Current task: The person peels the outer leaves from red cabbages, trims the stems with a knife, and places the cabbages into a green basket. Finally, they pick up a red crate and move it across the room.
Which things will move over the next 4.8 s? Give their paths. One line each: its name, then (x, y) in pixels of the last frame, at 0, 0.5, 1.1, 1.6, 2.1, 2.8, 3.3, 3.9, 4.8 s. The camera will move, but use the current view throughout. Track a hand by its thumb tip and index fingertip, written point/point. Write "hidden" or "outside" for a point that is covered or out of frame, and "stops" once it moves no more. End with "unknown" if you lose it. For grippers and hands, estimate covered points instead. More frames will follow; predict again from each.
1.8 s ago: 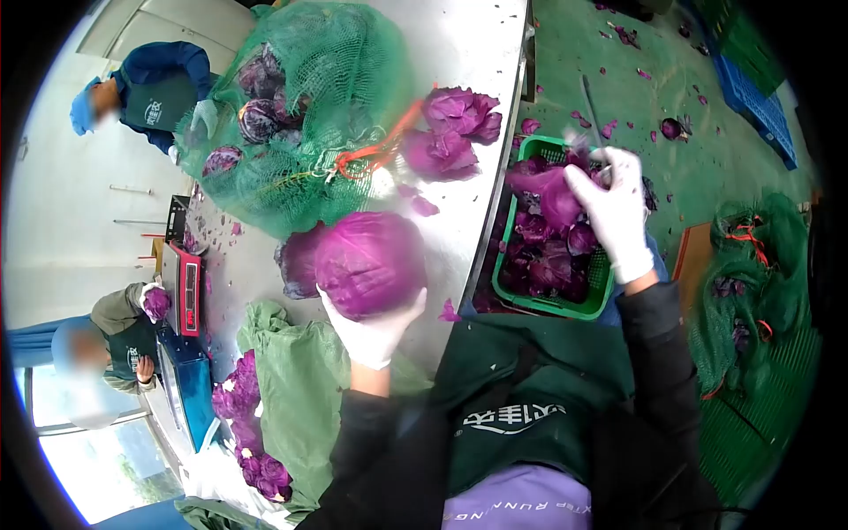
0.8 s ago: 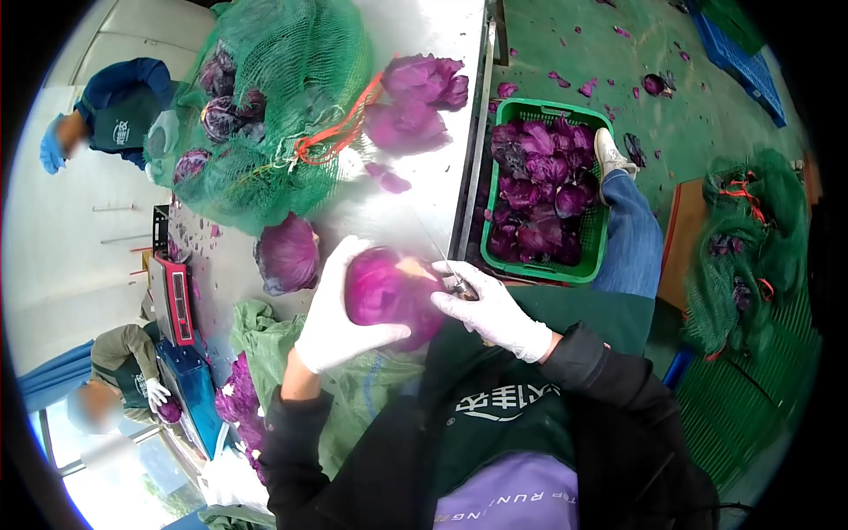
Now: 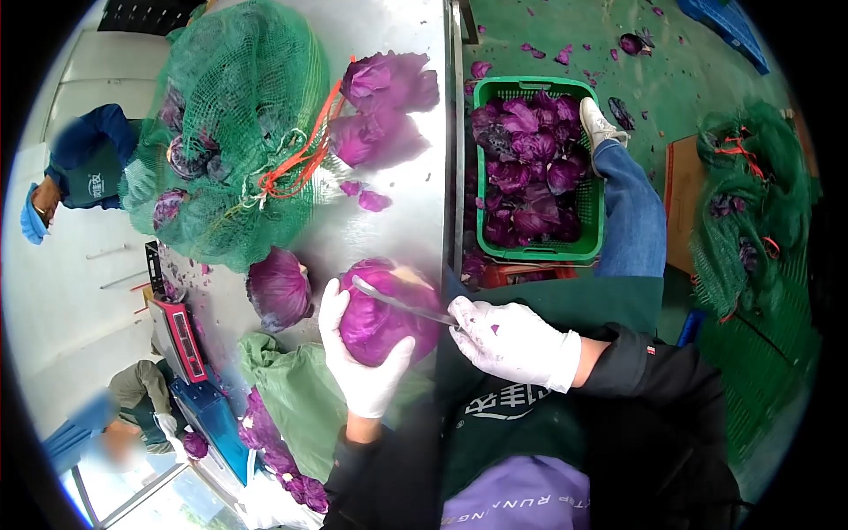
red cabbage: (388, 313) (411, 314) (384, 333) (380, 293) (381, 295) (380, 302) (369, 273) (374, 295) (382, 302)
curved knife: (417, 310) (419, 299) (421, 287) (389, 234) hidden hidden hidden (400, 274) (337, 246)
cabbage stem slice: hidden (465, 230) (487, 185) (487, 185) (487, 185) hidden hidden hidden hidden
left hand: (414, 338)/(344, 292) (456, 337)/(401, 296) (408, 378)/(347, 350) (372, 297)/(323, 280) (373, 304)/(325, 273) (350, 319)/(322, 276) (366, 300)/(329, 296) (423, 316)/(332, 280) (429, 328)/(344, 268)
right hand: (460, 337)/(455, 309) (480, 300)/(474, 284) (441, 327)/(432, 308) (427, 263)/(405, 229) (437, 292)/(427, 251) (440, 197)/(446, 181) (403, 250)/(406, 209) (427, 307)/(410, 264) (377, 269)/(367, 214)

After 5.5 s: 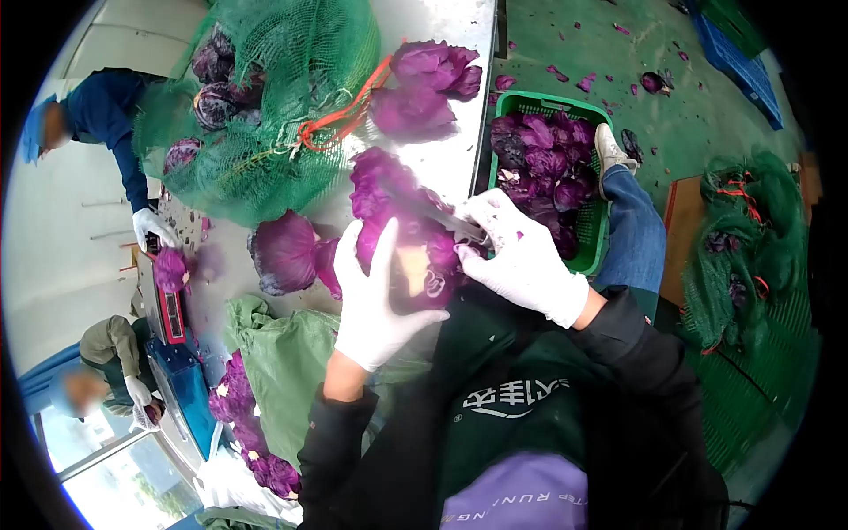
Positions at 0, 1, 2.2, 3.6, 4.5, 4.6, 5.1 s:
red cabbage: (408, 258) (404, 267) (414, 264) (434, 253) (421, 253) (426, 247) (436, 246)
curved knife: (444, 220) (435, 200) (424, 213) (483, 136) (421, 237) (423, 234) (424, 259)
bunch of outer cabbage leaves: hidden hidden (468, 195) (478, 179) (455, 187) (468, 174) (486, 189)
left hand: (444, 317)/(389, 220) (432, 324)/(353, 261) (444, 291)/(367, 237) (469, 283)/(386, 222) (437, 278)/(375, 214) (446, 280)/(376, 215) (452, 283)/(392, 206)
right hand: (463, 256)/(460, 223) (433, 258)/(444, 185) (429, 258)/(450, 209) (503, 157)/(496, 141) (451, 260)/(453, 224) (453, 260)/(460, 225) (462, 266)/(464, 239)

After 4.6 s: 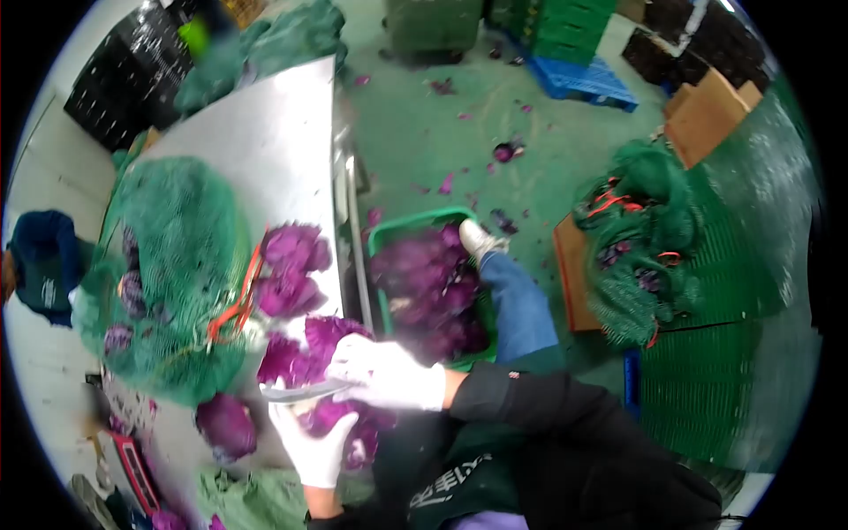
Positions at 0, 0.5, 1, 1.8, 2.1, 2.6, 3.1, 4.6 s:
red cabbage: (322, 397) (325, 396) (327, 392) (321, 406) (317, 397) (324, 387) (317, 380) (314, 407)
curved knife: (311, 391) (320, 407) (346, 362) (298, 395) (329, 321) hidden hidden hidden
bunch of outer cabbage leaves: (334, 334) (347, 343) (368, 347) (324, 331) (325, 341) (319, 341) (293, 322) (363, 417)
left hand: (347, 417)/(278, 384) (349, 418)/(283, 376) (332, 418)/(273, 382) (341, 416)/(272, 384) (341, 417)/(272, 385) (341, 424)/(273, 392) (322, 382)/(274, 366) (298, 409)/(274, 398)
right hand: (340, 402)/(336, 376) (349, 404)/(344, 384) (381, 375)/(382, 366) (322, 399)/(319, 389) (341, 345)/(342, 340) (347, 358)/(333, 333) (328, 338)/(313, 314) (327, 372)/(314, 350)

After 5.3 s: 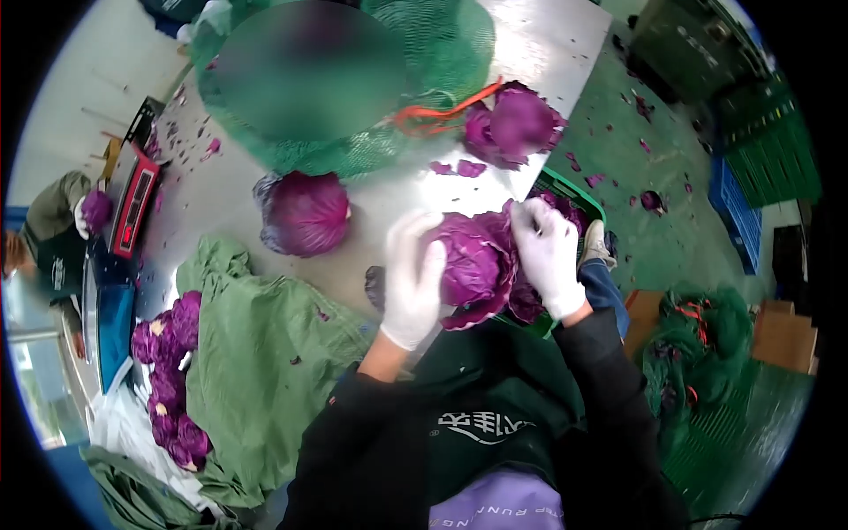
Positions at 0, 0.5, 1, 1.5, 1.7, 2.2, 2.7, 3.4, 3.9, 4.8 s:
red cabbage: (464, 262) (437, 268) (480, 250) (482, 252) (470, 248) (475, 255) (443, 260) (466, 255) (484, 264) (483, 269)
curved knife: hidden (481, 271) (512, 224) (515, 208) (546, 180) (459, 261) (500, 234) (540, 228) (545, 241) (536, 235)
bunch of outer cabbage leaves: (517, 272) (502, 314) (523, 263) (530, 277) (522, 270) (513, 304) (499, 286) hidden hidden hidden
left hand: (439, 246)/(434, 218) (469, 299)/(388, 231) (500, 287)/(450, 201) (498, 296)/(449, 194) (488, 291)/(435, 195) (500, 293)/(443, 201) (454, 290)/(392, 225) (465, 277)/(430, 209) (492, 301)/(460, 220) (486, 309)/(466, 228)
right hand: (511, 214)/(516, 218) (479, 289)/(488, 250) (512, 262)/(526, 211) (540, 218)/(543, 217) (539, 219)/(548, 191) (507, 240)/(499, 224) (489, 268)/(490, 238) (528, 250)/(538, 214) (514, 272)/(517, 264) (514, 269)/(516, 241)

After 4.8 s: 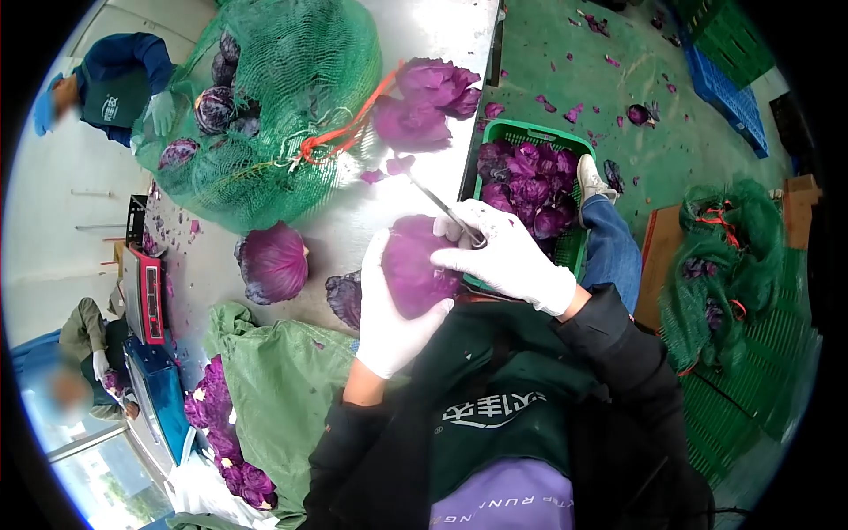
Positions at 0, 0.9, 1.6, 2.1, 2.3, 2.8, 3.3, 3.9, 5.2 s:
red cabbage: (420, 266) (429, 279) (373, 252) (388, 259) (398, 259) (412, 270) (419, 267) (419, 271) (427, 269)
curved knife: (453, 216) (405, 228) (454, 203) (454, 209) (460, 212) (461, 226) (425, 237) (428, 221) (424, 211)
left hand: (442, 302)/(385, 235) (452, 313)/(398, 238) (309, 274)/(355, 234) (365, 287)/(343, 233) (411, 318)/(351, 238) (432, 312)/(381, 242) (439, 302)/(389, 238) (433, 313)/(392, 237) (435, 312)/(404, 233)
right hand: (437, 261)/(438, 229) (437, 257)/(442, 234) (434, 235)/(423, 202) (431, 235)/(425, 224) (439, 232)/(431, 227) (447, 245)/(447, 225) (426, 274)/(444, 244) (437, 271)/(438, 238) (456, 224)/(452, 216)

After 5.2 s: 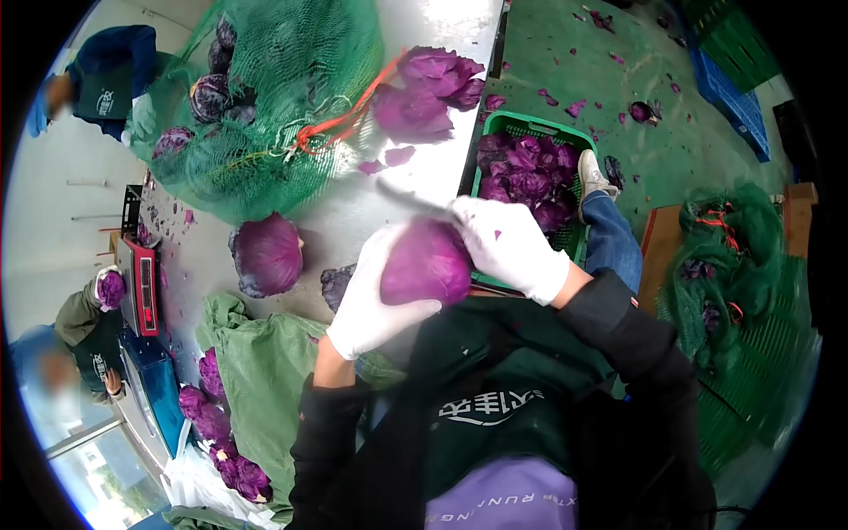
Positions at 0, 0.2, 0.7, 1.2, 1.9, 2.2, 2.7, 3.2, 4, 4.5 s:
red cabbage: (425, 265) (418, 262) (413, 261) (409, 259) (408, 265) (380, 254) (341, 262) (358, 280) (408, 268) (408, 263)
curved knife: (424, 205) (485, 159) (471, 201) (469, 205) (448, 218) (503, 177) (464, 206) (418, 259) (455, 250) (441, 257)
torn cabbage leaf strip: hidden (485, 210) (467, 223) hidden hidden hidden hidden hidden hidden hidden
left hand: (433, 309)/(402, 228) (428, 311)/(394, 228) (424, 309)/(389, 225) (423, 307)/(387, 222) (411, 314)/(380, 227) (355, 284)/(351, 233) (298, 272)/(354, 239) (324, 302)/(354, 263) (422, 293)/(373, 243) (433, 292)/(377, 241)
right hand: (457, 219)/(452, 211) (493, 181)/(496, 178) (462, 219)/(465, 194) (461, 239)/(456, 216) (454, 255)/(440, 219) (506, 210)/(511, 201) (458, 233)/(457, 223) (392, 280)/(387, 240) (473, 276)/(471, 226) (448, 277)/(448, 227)

